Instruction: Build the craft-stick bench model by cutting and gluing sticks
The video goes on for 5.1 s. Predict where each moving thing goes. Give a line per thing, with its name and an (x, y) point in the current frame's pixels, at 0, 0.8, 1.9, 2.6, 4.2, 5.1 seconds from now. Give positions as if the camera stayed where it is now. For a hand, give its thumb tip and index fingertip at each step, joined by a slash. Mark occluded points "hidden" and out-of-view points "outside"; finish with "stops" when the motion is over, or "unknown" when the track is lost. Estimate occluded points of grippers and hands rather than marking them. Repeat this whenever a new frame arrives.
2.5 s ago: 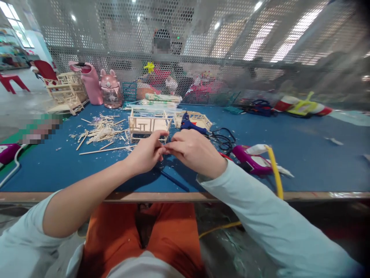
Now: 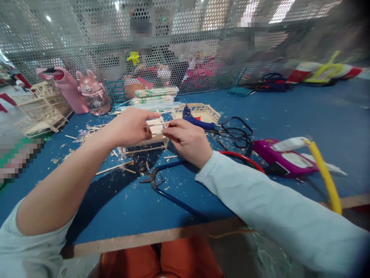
blue hot glue gun: (195, 120) (195, 120) (195, 120) (195, 120) (195, 111) (186, 120)
short thin wooden stick: (158, 124) (153, 131) (157, 130) (156, 129) (147, 113) (158, 130)
left hand: (150, 134)/(160, 122) (144, 138)/(156, 119) (146, 141)/(157, 120) (144, 142)/(152, 111) (137, 119)/(138, 120) (150, 141)/(143, 148)
right hand: (166, 133)/(160, 134) (164, 140)/(158, 139) (163, 141)/(164, 141) (164, 144)/(162, 130) (191, 117)/(193, 116) (165, 140)/(164, 139)

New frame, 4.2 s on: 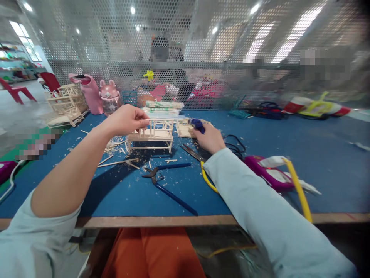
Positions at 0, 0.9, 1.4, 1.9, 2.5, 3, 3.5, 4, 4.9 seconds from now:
craft-stick bench model: (151, 136) (151, 136) (151, 136) (151, 136) (157, 144) (162, 130) (165, 140) stops
blue hot glue gun: (197, 125) (202, 137) stops
short thin wooden stick: (157, 120) (164, 135) (164, 135) (164, 135) (165, 135) (172, 123) (169, 138) (170, 137) (167, 140)
left hand: (149, 124)/(149, 125) (157, 142)/(150, 148) (154, 146)/(154, 147) (154, 147)/(153, 148) (156, 144)/(161, 138) (164, 129)/(161, 122) (171, 137)/(163, 129) (168, 129)/(165, 129) (169, 138)/(166, 133)
right hand: (193, 129)/(195, 129) (169, 144)/(169, 143) (168, 148)/(169, 144) (168, 148)/(170, 145) (168, 147)/(172, 146) (180, 131)/(188, 127) (170, 138)/(170, 134) (170, 143)/(169, 137) (168, 146)/(166, 139)

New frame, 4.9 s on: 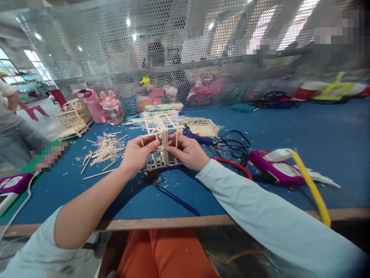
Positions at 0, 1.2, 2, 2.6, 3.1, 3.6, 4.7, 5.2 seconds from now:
left hand: (164, 141)/(162, 136) (161, 136)/(161, 136) (162, 149)/(160, 145) (165, 150)/(162, 148) (164, 149)/(160, 148) (150, 137)/(145, 123) (154, 135)/(159, 135) (158, 134)/(159, 137)

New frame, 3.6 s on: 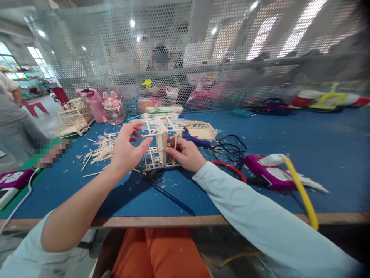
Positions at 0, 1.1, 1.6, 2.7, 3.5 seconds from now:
left hand: (150, 137)/(146, 124) (154, 136)/(158, 136) (158, 135)/(158, 138) (159, 134)/(160, 137) (160, 138)/(160, 136)

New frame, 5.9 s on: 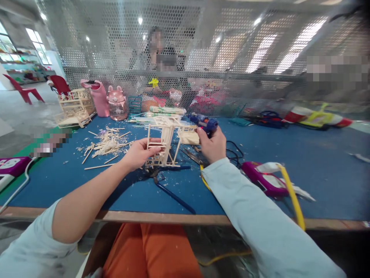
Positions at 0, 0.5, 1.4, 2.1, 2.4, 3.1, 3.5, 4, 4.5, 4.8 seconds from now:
craft-stick bench model: (162, 145) (167, 145) (167, 144) (164, 142) (164, 142) (164, 143) (163, 142) (160, 137) stops
blue hot glue gun: (203, 124) (204, 128) (206, 141) (199, 145) (194, 145) (195, 146) (195, 146) (206, 145) (199, 149) (194, 146)
left hand: (163, 149)/(163, 142) (164, 151)/(165, 146) (164, 151)/(165, 144) (157, 140)/(158, 148) (157, 140)/(158, 148) (157, 140)/(158, 148) (157, 140)/(158, 148) (150, 134)/(150, 140) (155, 140)/(154, 144) (157, 142)/(157, 146)

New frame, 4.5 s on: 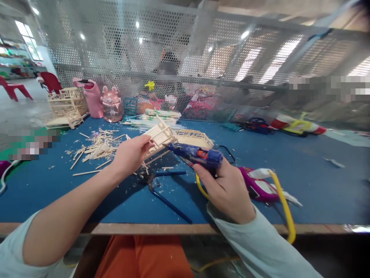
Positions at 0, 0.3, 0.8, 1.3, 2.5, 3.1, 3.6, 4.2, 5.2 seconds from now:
craft-stick bench model: (153, 143) (154, 142) (155, 142) (156, 142) (159, 150) (154, 150) stops
blue hot glue gun: (196, 155) (192, 153) (211, 154) (205, 148) (189, 142) (191, 144) (192, 145) (195, 139) (194, 136)
translucent glue stick: hidden hidden hidden hidden hidden (150, 133) (194, 131) (204, 126) (233, 162)
left hand: (151, 144)/(150, 149) (153, 146)/(152, 150) (152, 145)/(151, 149) (152, 145)/(150, 148) (152, 144)/(154, 137) (126, 138)/(130, 138) (180, 186)/(185, 184) (210, 148)/(213, 154) (205, 154)/(203, 148)
right hand: (195, 163)/(194, 152) (190, 160)/(190, 151) (206, 162)/(206, 149) (202, 157)/(203, 143) (194, 143)/(191, 137) (160, 134)/(160, 135) (200, 144)/(199, 141) (204, 154)/(199, 150) (255, 181)/(244, 172)

